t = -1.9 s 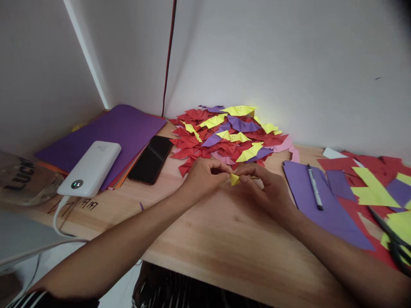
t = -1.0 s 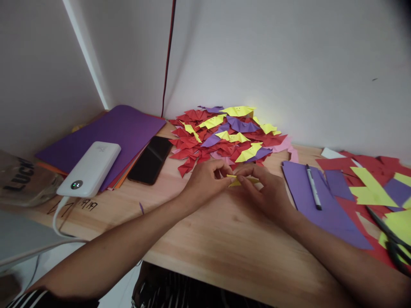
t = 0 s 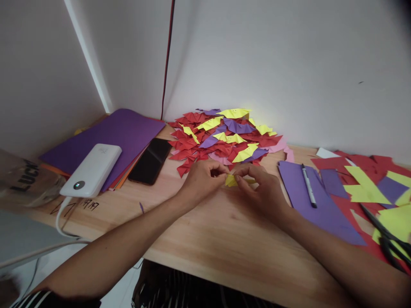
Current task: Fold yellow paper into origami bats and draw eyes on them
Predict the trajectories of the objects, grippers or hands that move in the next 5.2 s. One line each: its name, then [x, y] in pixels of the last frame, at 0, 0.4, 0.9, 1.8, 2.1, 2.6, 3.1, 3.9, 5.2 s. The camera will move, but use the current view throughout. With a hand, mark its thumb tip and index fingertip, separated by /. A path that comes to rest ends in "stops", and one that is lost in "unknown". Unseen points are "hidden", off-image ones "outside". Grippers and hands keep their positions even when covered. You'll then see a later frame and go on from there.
folded yellow paper: [236, 180] [243, 180] [240, 178] [239, 175] [239, 169] [240, 161] [250, 171] stops
left hand: [224, 177]/[230, 177] [226, 177]/[231, 177] [226, 177]/[232, 177] [227, 174]/[232, 177] [228, 172]/[231, 176] [225, 168]/[227, 172] [235, 181]/[237, 184] [237, 176]/[238, 176] [237, 174]/[238, 176]
right hand: [239, 177]/[236, 179] [237, 177]/[235, 178] [239, 177]/[236, 178] [241, 176]/[235, 175] [244, 174]/[238, 172] [239, 174]/[234, 177] [240, 170]/[240, 176] [243, 167]/[245, 177] [242, 166]/[243, 179]

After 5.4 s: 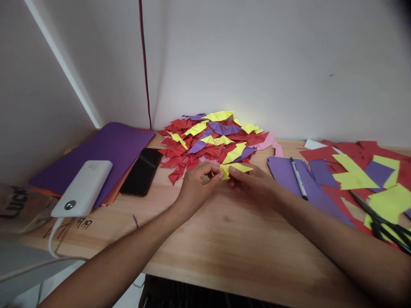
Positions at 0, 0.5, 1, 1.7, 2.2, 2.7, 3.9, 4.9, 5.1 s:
left hand: [221, 175]/[223, 177] [219, 175]/[221, 178] [221, 175]/[224, 178] [221, 175]/[225, 177] [222, 175]/[221, 177] [223, 175]/[220, 177] [224, 174]/[222, 176] [220, 176]/[221, 179] [218, 179]/[221, 185]
right hand: [228, 169]/[230, 181] [223, 176]/[232, 187] [227, 172]/[229, 183] [227, 170]/[229, 187] [225, 174]/[232, 183] [226, 173]/[228, 174] [224, 175]/[228, 178] [223, 176]/[221, 180] [222, 177]/[225, 180]

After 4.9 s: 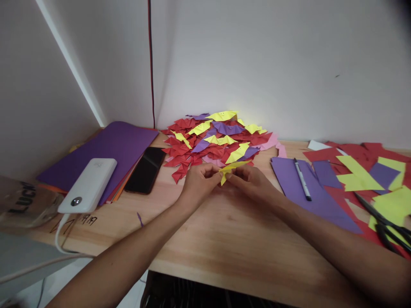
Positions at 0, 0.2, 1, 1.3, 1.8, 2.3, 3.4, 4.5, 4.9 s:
folded yellow paper: [232, 167] [231, 166] [231, 166] [231, 166] [232, 167] [232, 167] [230, 169] [232, 166] [241, 158]
left hand: [224, 175]/[225, 178] [222, 178]/[225, 185] [220, 176]/[219, 186] [221, 177]/[218, 185] [222, 178]/[218, 186] [222, 177]/[215, 185] [168, 161]/[160, 144] [193, 176]/[201, 163] [232, 175]/[232, 177]
right hand: [227, 175]/[225, 180] [225, 176]/[228, 180] [228, 177]/[227, 180] [227, 177]/[229, 181] [226, 179]/[231, 182] [228, 178]/[229, 180] [227, 177]/[235, 183] [228, 177]/[239, 183] [232, 173]/[236, 174]

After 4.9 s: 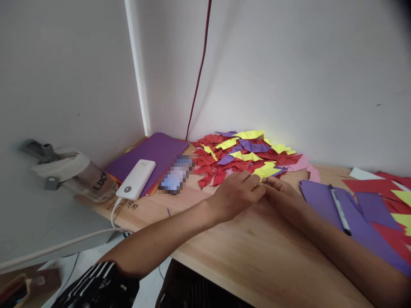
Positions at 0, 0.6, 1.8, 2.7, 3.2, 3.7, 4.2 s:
left hand: [256, 188]/[255, 191] [252, 189]/[256, 189] [252, 182]/[248, 182] [250, 185]/[251, 184] [250, 184]/[250, 181] [252, 181]/[248, 183] [250, 182]/[246, 184]

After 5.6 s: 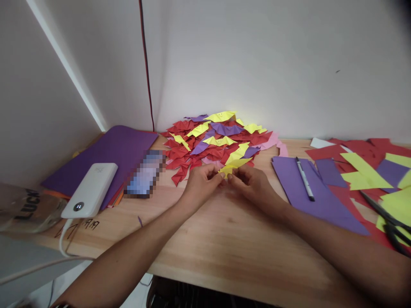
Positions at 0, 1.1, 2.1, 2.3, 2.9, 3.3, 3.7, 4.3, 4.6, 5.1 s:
left hand: [226, 175]/[225, 180] [224, 174]/[226, 180] [223, 172]/[225, 180] [224, 174]/[224, 180] [225, 176]/[224, 186] stops

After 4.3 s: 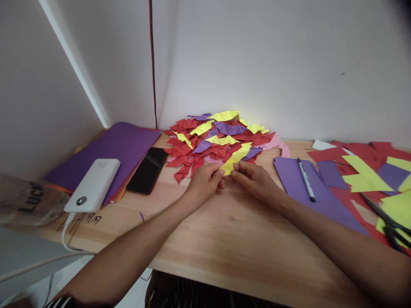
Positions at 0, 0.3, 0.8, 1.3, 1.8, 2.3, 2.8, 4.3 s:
left hand: [224, 172]/[222, 184] [224, 174]/[222, 185] [227, 173]/[224, 185] [226, 172]/[222, 185] [226, 174]/[224, 169] [226, 177]/[226, 175] [229, 177]/[226, 175] [227, 180]/[225, 179]

